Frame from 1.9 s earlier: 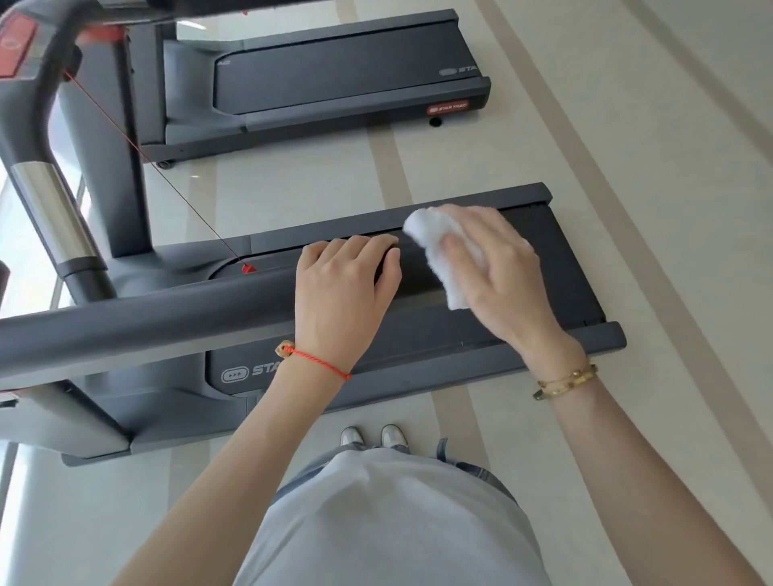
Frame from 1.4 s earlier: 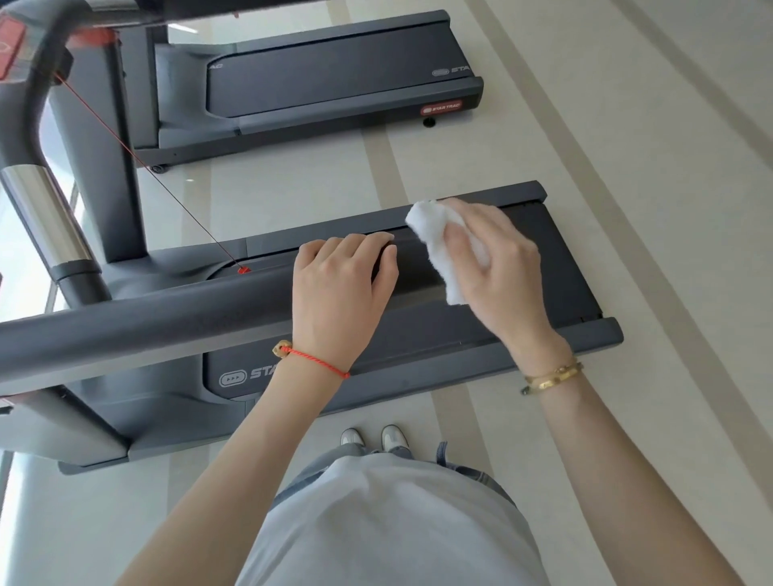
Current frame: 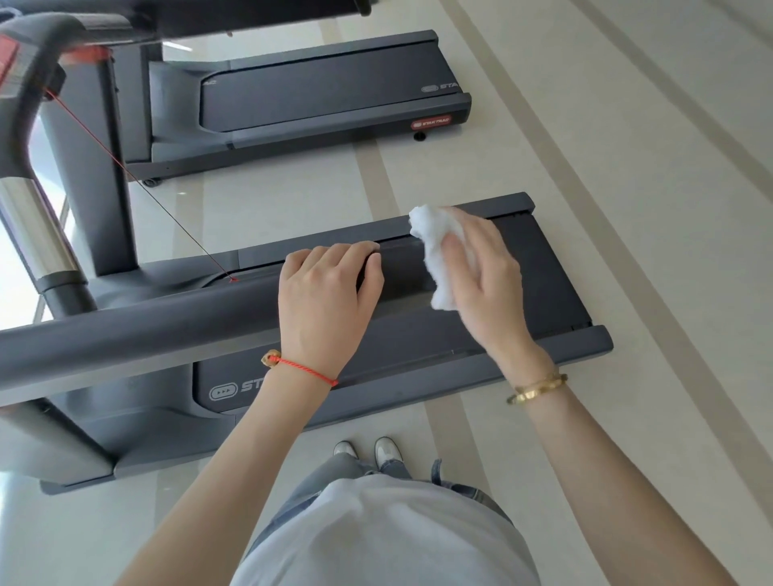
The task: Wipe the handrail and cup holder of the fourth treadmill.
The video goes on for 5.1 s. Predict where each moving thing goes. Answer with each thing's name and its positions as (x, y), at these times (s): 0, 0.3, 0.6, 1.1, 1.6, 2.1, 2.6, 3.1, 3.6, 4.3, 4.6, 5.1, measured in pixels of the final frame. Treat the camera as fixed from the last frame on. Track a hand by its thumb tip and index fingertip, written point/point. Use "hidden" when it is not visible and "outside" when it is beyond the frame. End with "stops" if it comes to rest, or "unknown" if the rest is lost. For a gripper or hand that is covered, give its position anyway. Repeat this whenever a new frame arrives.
white towel: (437, 248) (421, 234) (416, 251) (390, 255) (277, 271) (175, 300) outside outside outside outside outside outside
left hand: (363, 249)/(369, 252) (361, 251)/(369, 251) (361, 250)/(365, 261) (338, 254)/(342, 275) (158, 283)/(181, 286) (43, 322)/(65, 310) outside outside outside outside outside outside
right hand: (451, 230)/(437, 213) (422, 206)/(414, 236) (428, 233)/(412, 215) (391, 234)/(385, 222) (262, 246)/(286, 259) (157, 285)/(177, 265) outside outside outside outside outside outside

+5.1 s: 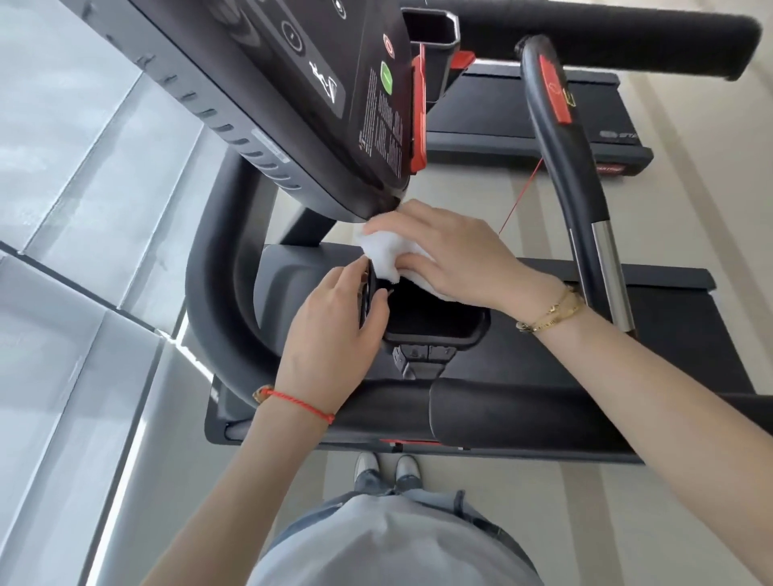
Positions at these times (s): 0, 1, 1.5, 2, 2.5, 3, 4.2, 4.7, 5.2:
white towel: (393, 254) (441, 245) (451, 248) (435, 246) (430, 255) (446, 252) (408, 332) (407, 326) (463, 310)
left hand: (382, 291)/(372, 269) (381, 282)/(375, 231) (380, 282)/(374, 233) (380, 280)/(367, 238) (378, 280)/(372, 244) (378, 280)/(371, 243) (350, 287)/(356, 262) (350, 289)/(360, 266) (373, 287)/(367, 258)
right hand: (393, 259)/(368, 226) (427, 241)/(430, 212) (436, 248)/(444, 210) (416, 243)/(419, 213) (433, 253)/(414, 218) (444, 251)/(445, 218) (394, 346)/(400, 317) (381, 339)/(406, 313) (461, 331)/(450, 274)

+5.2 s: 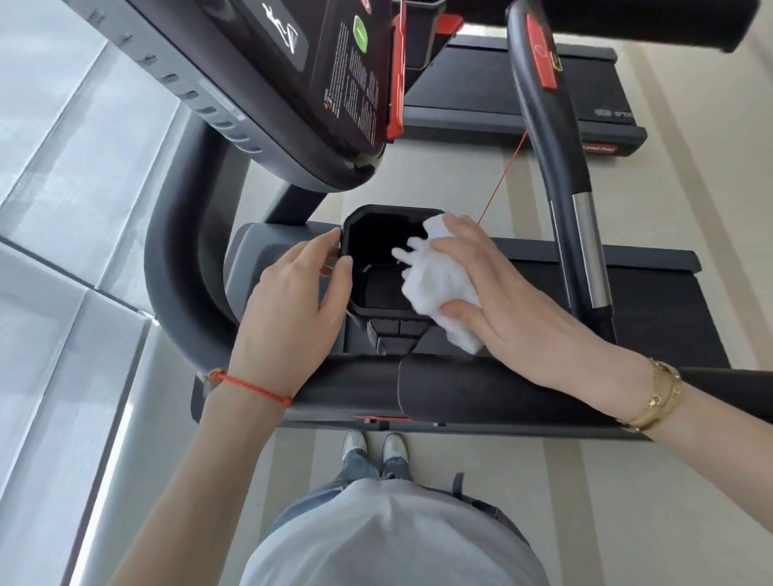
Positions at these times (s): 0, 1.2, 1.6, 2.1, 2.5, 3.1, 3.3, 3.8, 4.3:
white towel: (437, 282) (438, 244) (371, 230) (370, 227) (371, 228) (447, 240) (463, 270) (399, 307) (354, 284)
left hand: (344, 258)/(339, 229) (352, 264)/(343, 223) (354, 265)/(350, 228) (352, 266)/(353, 237) (351, 267)/(352, 238) (351, 264)/(344, 222) (352, 264)/(347, 223) (323, 239)/(346, 244) (294, 261)/(307, 239)
right hand: (434, 303)/(425, 245) (417, 244)/(438, 218) (383, 241)/(370, 202) (367, 239)/(368, 202) (381, 238)/(382, 205) (424, 253)/(431, 214) (460, 287)/(453, 218) (382, 337)/(422, 317) (315, 289)/(361, 295)

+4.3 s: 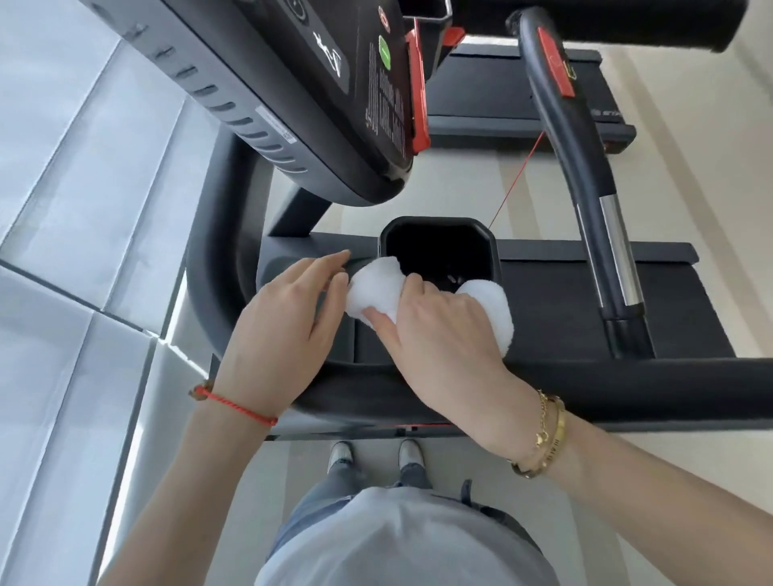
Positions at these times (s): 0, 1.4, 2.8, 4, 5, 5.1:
white towel: (399, 295) (450, 250) (470, 272) (493, 389) outside outside
left hand: (341, 276)/(348, 253) (402, 270)/(378, 223) (390, 276)/(379, 238) (418, 372)/(438, 357) (746, 377)/(732, 360) outside/(767, 360)
right hand: (362, 302)/(405, 305) (444, 249)/(442, 201) (457, 262)/(473, 228) (468, 385)/(490, 358) outside outside

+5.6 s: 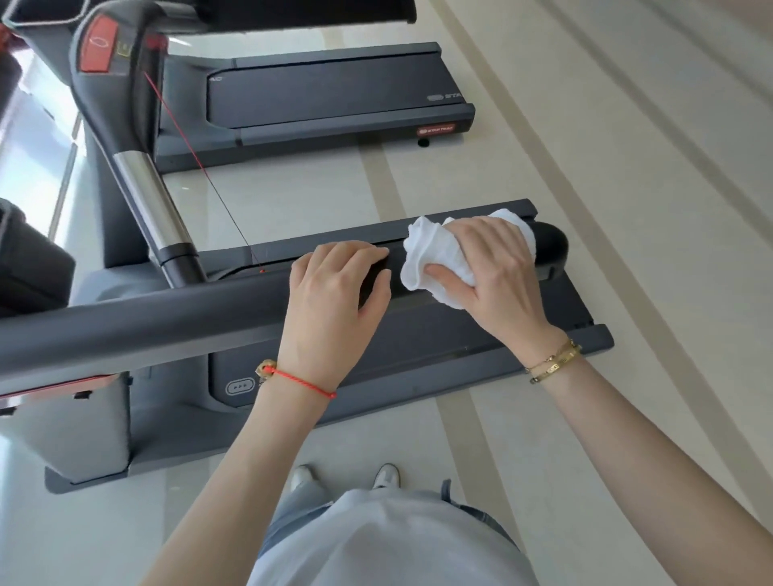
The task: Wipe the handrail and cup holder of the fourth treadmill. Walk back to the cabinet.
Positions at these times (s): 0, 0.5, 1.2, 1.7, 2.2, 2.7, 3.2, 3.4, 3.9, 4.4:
white towel: (444, 256) (514, 359) (614, 488) outside outside outside outside outside outside outside
left hand: (379, 273)/(381, 257) (430, 331)/(441, 315) (528, 373)/(542, 366) (744, 369)/(753, 362) outside outside outside outside outside outside
right hand: (430, 253)/(449, 234) (509, 358)/(533, 348) (626, 484)/(631, 498) outside outside outside outside outside outside outside

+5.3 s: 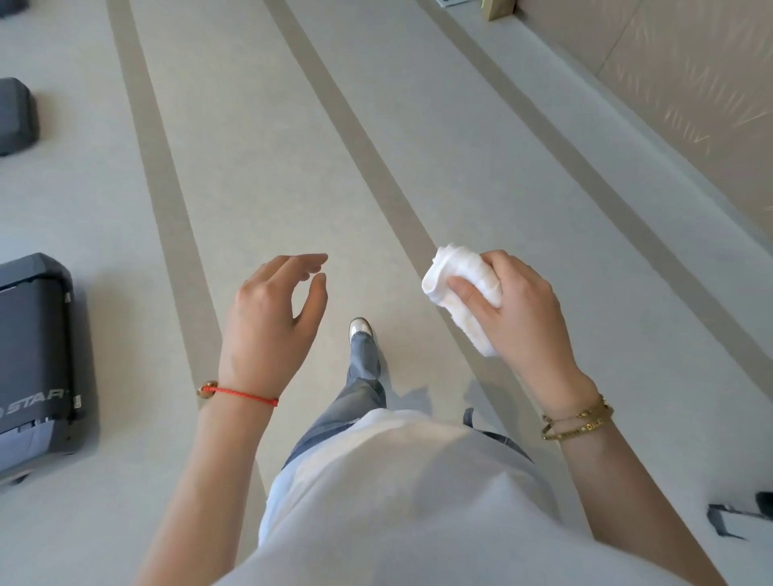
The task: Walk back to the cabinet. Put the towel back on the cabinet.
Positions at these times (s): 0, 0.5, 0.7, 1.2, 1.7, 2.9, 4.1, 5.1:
white towel: (460, 285) (402, 78) (397, 42) outside outside outside outside outside
left hand: (314, 279)/(322, 266) (292, 57)/(299, 52) (299, 20)/(305, 18) outside outside outside outside outside
right hand: (457, 277)/(476, 282) (398, 65)/(417, 83) (393, 27)/(412, 46) outside outside outside outside outside

